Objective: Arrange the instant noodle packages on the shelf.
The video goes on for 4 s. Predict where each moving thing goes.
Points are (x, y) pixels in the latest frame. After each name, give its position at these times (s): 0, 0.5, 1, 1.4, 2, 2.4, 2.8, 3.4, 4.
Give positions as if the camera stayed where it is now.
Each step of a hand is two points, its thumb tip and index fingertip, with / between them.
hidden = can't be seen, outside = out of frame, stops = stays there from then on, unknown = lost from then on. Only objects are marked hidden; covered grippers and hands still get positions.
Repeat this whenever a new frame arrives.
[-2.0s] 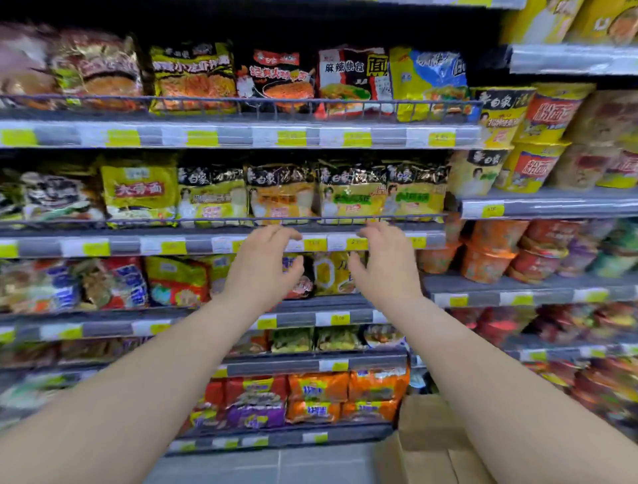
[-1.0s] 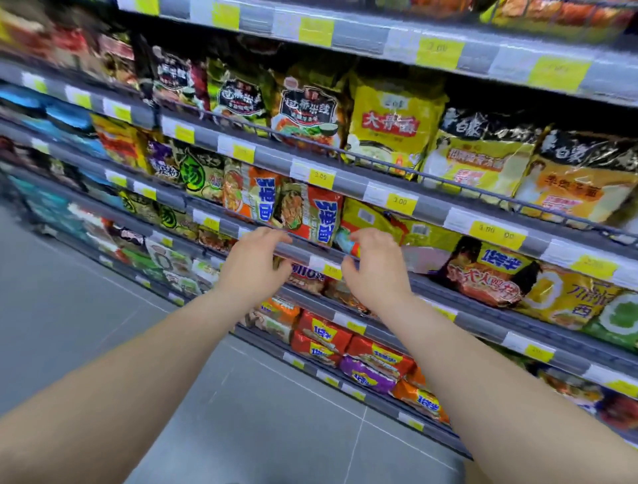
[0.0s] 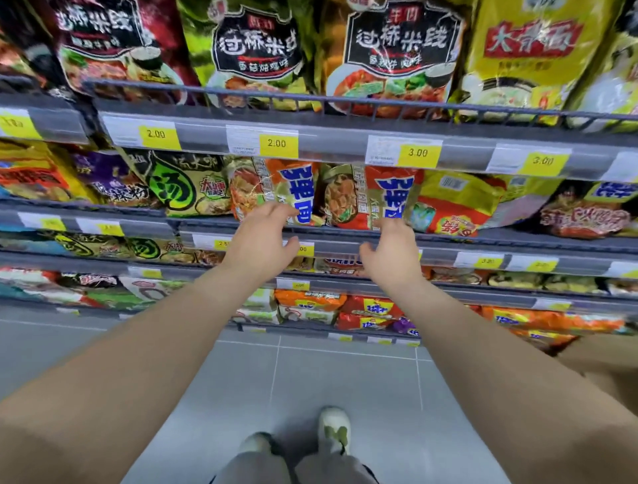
orange noodle packet with blue lettering: (274, 190) (274, 190) (274, 190) (283, 202) (270, 207) (266, 185) (277, 184) stops
red noodle packet with blue lettering: (369, 197) (369, 197) (369, 197) (368, 199) (362, 207) (372, 216) (349, 207) (359, 190) (362, 192)
left hand: (295, 233)/(295, 207) (260, 232)/(270, 209) (289, 204)/(286, 161) (292, 212)/(273, 166) (274, 212)/(239, 187) (256, 187)/(225, 175) (271, 189)/(226, 170) (292, 210)/(277, 181) (289, 234)/(277, 205)
right hand: (367, 242)/(377, 222) (340, 239)/(358, 220) (358, 205)/(422, 200) (352, 212)/(421, 203) (374, 218)/(391, 221) (405, 239)/(412, 214) (377, 215)/(379, 177) (318, 200)/(340, 169) (327, 223)/(344, 203)

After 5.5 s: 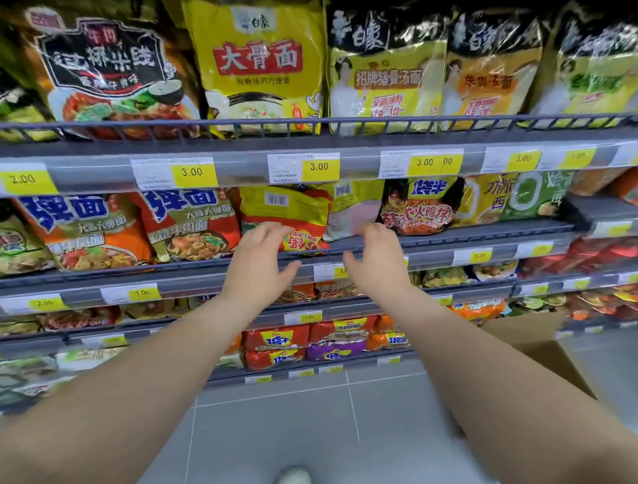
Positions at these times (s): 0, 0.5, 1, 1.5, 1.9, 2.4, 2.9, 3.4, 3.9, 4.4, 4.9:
red and yellow noodle packet: (286, 217) (292, 219) (291, 222) (289, 219) (297, 243) (284, 258) (280, 266) (276, 264) (279, 261) (279, 211) (282, 223)
pink and yellow noodle packet: (352, 208) (348, 209) (344, 209) (349, 205) (351, 206) (353, 216) (356, 243) (361, 254) (359, 247) (361, 208) (356, 214)
left hand: (299, 260)/(291, 229) (308, 228)/(289, 179) (312, 237)/(289, 188) (298, 229)/(303, 192) (285, 247)/(295, 234) (278, 269)/(287, 251) (288, 296)/(294, 266) (292, 293)/(296, 248) (291, 292)/(295, 252) (283, 241)/(290, 209) (301, 242)/(286, 211)
right hand: (347, 250)/(358, 232) (343, 224)/(344, 177) (345, 219)/(356, 170) (354, 202)/(359, 165) (348, 221)/(370, 176) (357, 234)/(363, 205) (356, 267)/(362, 235) (358, 277)/(369, 236) (346, 276)/(371, 230) (344, 236)/(374, 192) (352, 233)/(363, 207)

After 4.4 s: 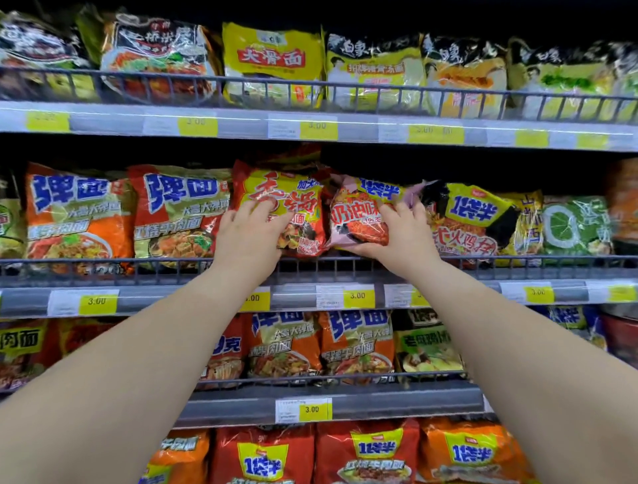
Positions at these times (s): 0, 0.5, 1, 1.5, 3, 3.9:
red and yellow noodle packet: (279, 210) (281, 220) (285, 227) (278, 228) stops
pink and yellow noodle packet: (369, 212) (364, 223) (363, 226) (365, 224) (360, 221) (351, 221)
black and yellow noodle packet: (471, 222) (471, 222) (471, 222) (447, 226) (422, 224) (433, 225)
left hand: (281, 247)/(291, 204) (301, 240)/(287, 208) (322, 242)/(283, 213) (404, 247)/(399, 198) (349, 242)/(368, 193) (436, 246)/(448, 194)
right hand: (352, 242)/(381, 197) (362, 239)/(372, 217) (360, 246)/(374, 224) (423, 238)/(444, 194) (406, 240)/(431, 193) (485, 231)/(502, 199)

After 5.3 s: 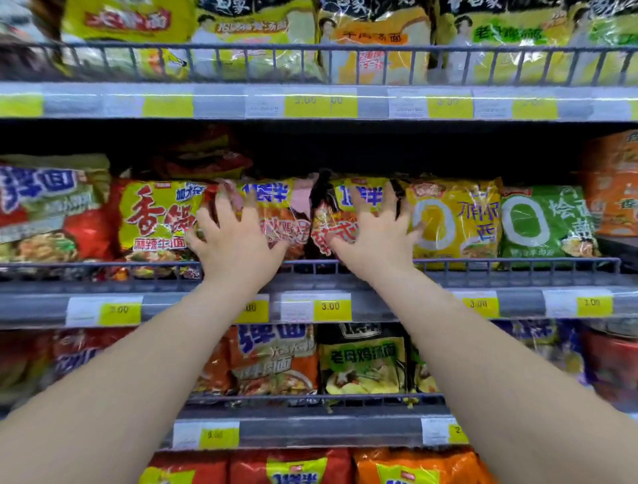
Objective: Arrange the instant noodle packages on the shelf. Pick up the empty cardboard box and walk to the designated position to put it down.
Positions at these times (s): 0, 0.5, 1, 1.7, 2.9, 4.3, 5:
red and yellow noodle packet: (162, 225) (169, 222) (170, 223) (163, 225) (174, 202) hidden hidden
black and yellow noodle packet: (354, 215) (368, 216) (368, 218) (368, 218) (368, 218) hidden hidden
left hand: (289, 237)/(248, 192) (230, 244)/(216, 179) (219, 259)/(217, 187) (240, 235)/(220, 175) (334, 273)/(341, 260) outside outside
right hand: (330, 233)/(355, 183) (300, 243)/(318, 187) (241, 253)/(249, 176) (250, 232)/(263, 168) (391, 286)/(389, 271) outside outside

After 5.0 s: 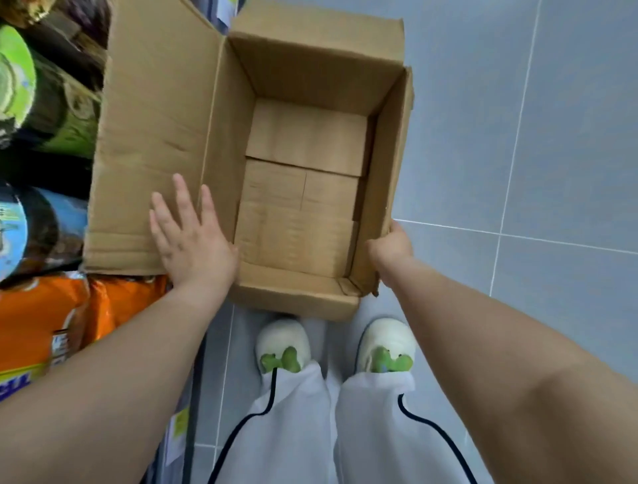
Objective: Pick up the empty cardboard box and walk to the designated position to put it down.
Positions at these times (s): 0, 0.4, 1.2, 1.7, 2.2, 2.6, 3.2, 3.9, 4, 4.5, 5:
open empty cardboard box: (299, 185) (364, 197) hidden hidden hidden hidden hidden hidden hidden hidden outside
left hand: (231, 244)/(201, 186) (236, 248)/(186, 164) unknown
right hand: (373, 243)/(375, 226) (474, 298)/(461, 270) unknown

